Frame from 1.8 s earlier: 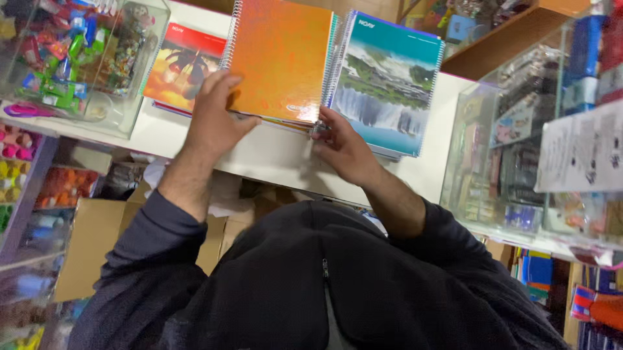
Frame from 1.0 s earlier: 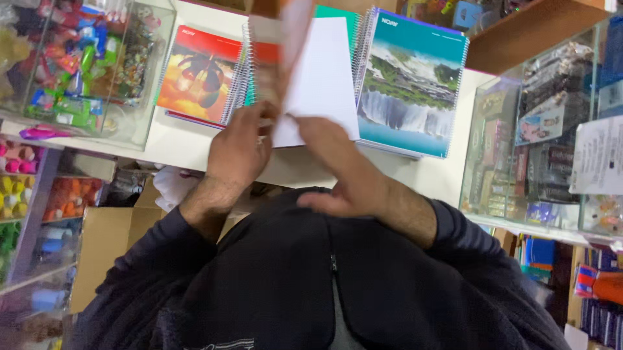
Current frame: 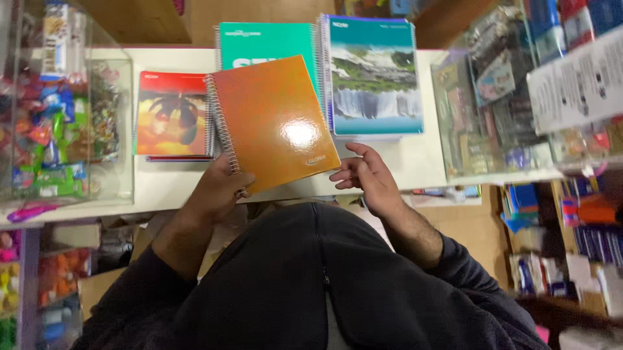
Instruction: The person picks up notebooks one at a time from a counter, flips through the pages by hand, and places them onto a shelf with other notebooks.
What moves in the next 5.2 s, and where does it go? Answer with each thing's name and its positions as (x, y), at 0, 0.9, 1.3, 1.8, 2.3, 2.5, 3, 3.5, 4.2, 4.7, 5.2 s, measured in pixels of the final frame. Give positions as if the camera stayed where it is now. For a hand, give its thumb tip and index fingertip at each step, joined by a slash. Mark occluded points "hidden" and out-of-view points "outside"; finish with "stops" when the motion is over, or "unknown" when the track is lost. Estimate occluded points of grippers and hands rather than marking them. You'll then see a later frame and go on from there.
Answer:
orange spiral notebook: (274, 124) (499, 286) (560, 318) outside outside outside outside outside outside outside outside
left hand: (258, 173)/(248, 166) (469, 279)/(482, 273) (541, 308)/(554, 301) outside outside outside outside outside outside outside outside
right hand: (365, 162)/(351, 146) outside/(535, 340) outside outside outside outside outside outside outside outside outside

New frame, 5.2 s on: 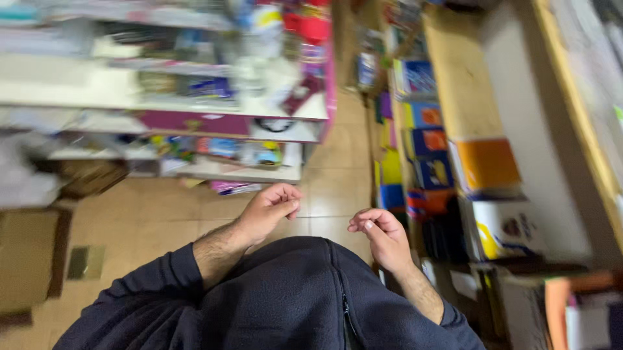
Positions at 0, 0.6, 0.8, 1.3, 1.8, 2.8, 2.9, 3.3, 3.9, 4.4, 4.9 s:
left hand: (297, 204)/(301, 197) outside/(1, 284) outside outside outside outside outside outside outside outside outside
right hand: (366, 222)/(361, 216) (85, 252)/(77, 250) (40, 239)/(31, 235) outside outside outside outside outside outside (33, 34)/(62, 1) outside

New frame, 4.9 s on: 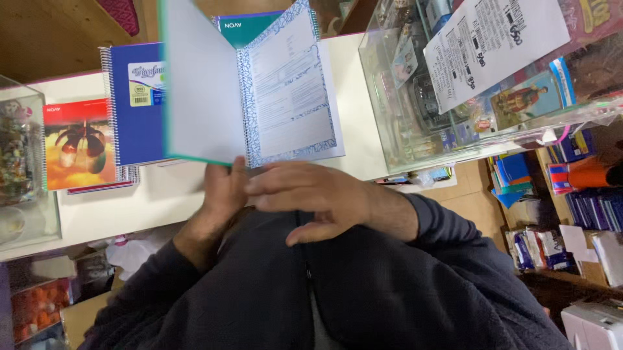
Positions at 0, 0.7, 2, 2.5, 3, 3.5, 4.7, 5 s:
green UN DOS TRES notebook with striped back: (277, 95) (291, 94) (303, 101) (302, 176) (446, 321) outside outside outside
left hand: (242, 156)/(242, 143) (291, 170)/(271, 123) (266, 182)/(266, 162) (258, 220)/(265, 187) (383, 307)/(404, 293) outside outside outside
right hand: (286, 247)/(256, 204) (339, 173)/(347, 125) (375, 147)/(353, 135) (336, 231)/(344, 206) (443, 345)/(458, 322) outside outside outside

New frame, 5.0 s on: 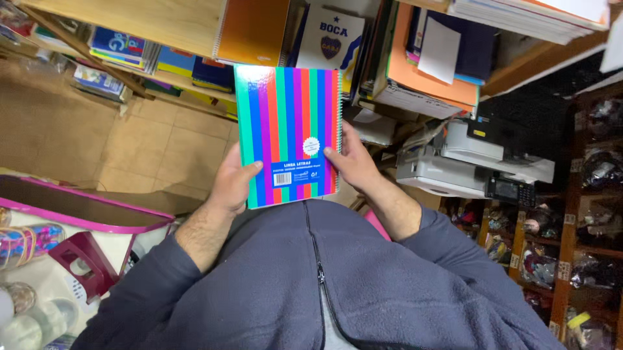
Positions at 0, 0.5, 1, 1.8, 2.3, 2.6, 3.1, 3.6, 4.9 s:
green UN DOS TRES notebook with striped back: (289, 134) (265, 70) (254, 40) (260, 36) (260, 36) (260, 36) (260, 36) hidden hidden
left hand: (266, 164)/(258, 137) (242, 101)/(234, 73) (240, 76)/(237, 38) (234, 78)/(225, 49) (261, 191)/(260, 175) (258, 283)/(250, 266) outside outside outside
right hand: (325, 149)/(334, 119) (293, 75)/(296, 73) (264, 61)/(283, 46) (278, 85)/(277, 67) (311, 165)/(301, 157) (293, 256)/(281, 254) outside outside outside

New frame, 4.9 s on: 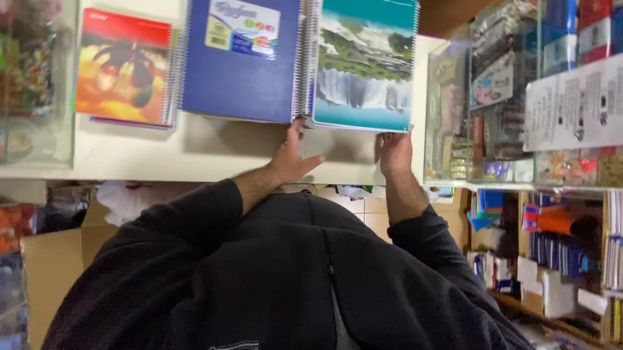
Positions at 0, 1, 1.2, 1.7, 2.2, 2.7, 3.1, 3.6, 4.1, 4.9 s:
blue spiral notebook with label: (241, 53) (241, 53) (241, 53) (245, 56) (246, 87) (249, 75) (232, 92) (244, 86) (242, 116) outside
notebook stack with waterfall cover on top: (363, 63) (385, 61) stops
notebook stack with purple cover on top: (248, 119) (248, 119) (242, 117) (243, 112) (279, 29) stops
left hand: (324, 159)/(297, 121) (203, 94)/(176, 62) (172, 83)/(169, 68) (196, 108)/(189, 97) (231, 166)/(188, 112) (241, 155)/(223, 114) (179, 151)/(147, 129) (186, 154)/(188, 129) (206, 166)/(213, 138) (419, 333)/(439, 321)
right hand: (411, 122)/(394, 108) (355, 178)/(346, 160) (303, 132)/(302, 106) (298, 114)/(285, 98) (299, 164)/(313, 121) (317, 170)/(317, 128) (322, 174)/(317, 133) (351, 164)/(325, 130) (318, 195)/(316, 164) outside

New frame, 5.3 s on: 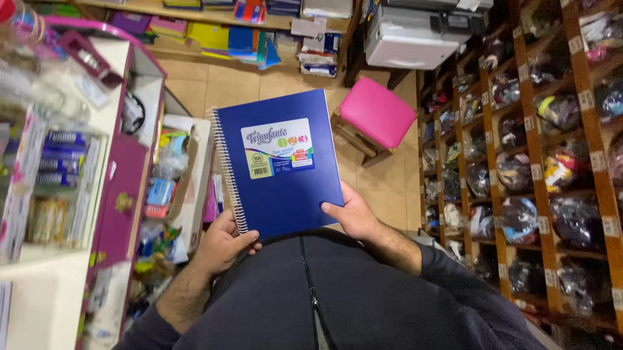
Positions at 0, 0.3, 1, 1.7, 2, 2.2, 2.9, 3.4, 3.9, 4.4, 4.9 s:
blue spiral notebook with label: (278, 165) (257, 73) outside outside outside outside outside outside outside hidden hidden
left hand: (256, 235)/(250, 221) (236, 154)/(237, 133) outside outside outside outside outside outside (238, 113)/(230, 110) (284, 311)/(277, 311) outside
right hand: (321, 204)/(320, 185) (301, 120)/(305, 104) outside outside outside outside outside outside (263, 48)/(259, 50) (266, 228)/(263, 229) (187, 325)/(184, 329)

